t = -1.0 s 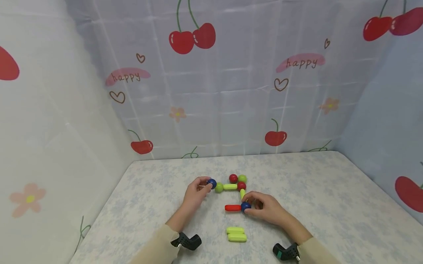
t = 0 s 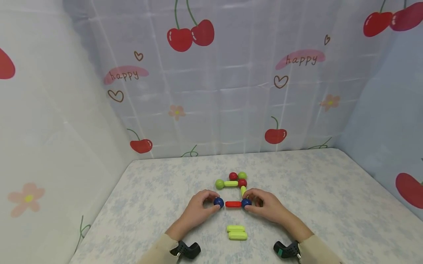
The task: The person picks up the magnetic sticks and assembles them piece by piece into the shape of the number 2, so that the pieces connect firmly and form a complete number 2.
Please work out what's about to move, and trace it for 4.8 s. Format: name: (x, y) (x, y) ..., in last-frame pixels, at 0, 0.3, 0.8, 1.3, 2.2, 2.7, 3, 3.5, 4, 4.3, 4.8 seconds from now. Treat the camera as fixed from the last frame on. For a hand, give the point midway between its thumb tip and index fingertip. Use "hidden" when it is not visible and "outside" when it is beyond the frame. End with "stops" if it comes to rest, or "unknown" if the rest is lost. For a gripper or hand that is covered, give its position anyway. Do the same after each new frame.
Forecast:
yellow-green magnetic stick: (236, 229) (236, 229) (236, 229) (236, 229) (237, 229) (235, 226) (234, 225) (233, 222) (230, 219) (222, 210) (215, 206)
left hand: (222, 201) (222, 203) (222, 203) (222, 202) (238, 227) (237, 226) (236, 225) (235, 223) (231, 221) (223, 213) (215, 209)

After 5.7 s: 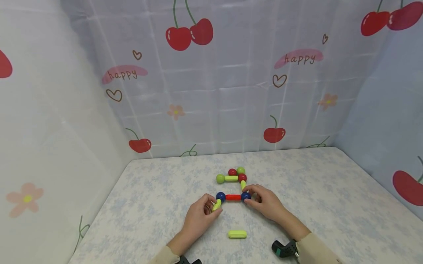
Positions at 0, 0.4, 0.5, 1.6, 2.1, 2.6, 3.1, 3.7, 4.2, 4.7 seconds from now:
left hand: (221, 206) (224, 207) (225, 208) (226, 209) (223, 206) (221, 198) (224, 197) stops
right hand: (245, 196) (245, 196) (245, 196) (245, 196) (245, 196) (245, 196) (245, 197) (248, 183) (245, 167) (240, 169)

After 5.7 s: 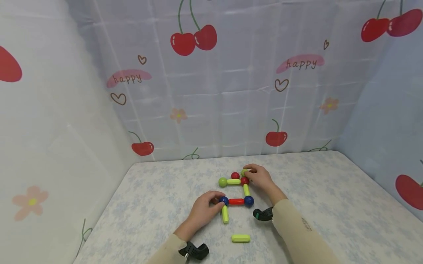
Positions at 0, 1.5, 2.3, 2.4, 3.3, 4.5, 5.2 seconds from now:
green magnetic ball: (245, 173) (240, 199) (228, 224) stops
yellow-green magnetic stick: (241, 238) (241, 238) (241, 238) (241, 238) (241, 238) (243, 230) (240, 227)
right hand: (246, 170) (240, 198) (228, 223) (228, 224) (227, 224) (243, 231) (240, 227)

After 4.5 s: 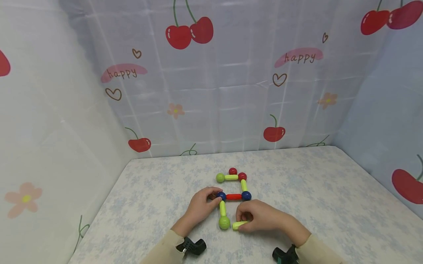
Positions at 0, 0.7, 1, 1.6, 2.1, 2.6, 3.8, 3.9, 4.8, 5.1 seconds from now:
red magnetic ball: (233, 172) (233, 172) (233, 172) (233, 172) (233, 172) (233, 172) (233, 171) (233, 170) (241, 172) (244, 184)
right hand: (240, 226) (237, 223) (237, 223) (237, 211) (242, 174) (236, 167) (235, 168) (235, 167) (243, 169) (246, 182)

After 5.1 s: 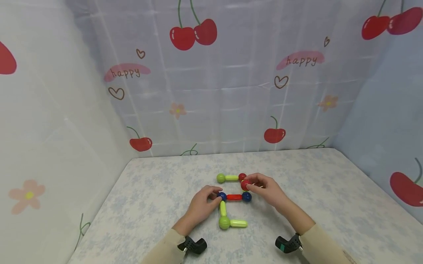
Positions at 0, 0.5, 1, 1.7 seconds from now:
red magnetic ball: (245, 185) (250, 205) (251, 211) (252, 215)
left hand: (224, 194) (224, 195) (231, 215) (229, 219)
right hand: (247, 183) (250, 202) (252, 209) (253, 213)

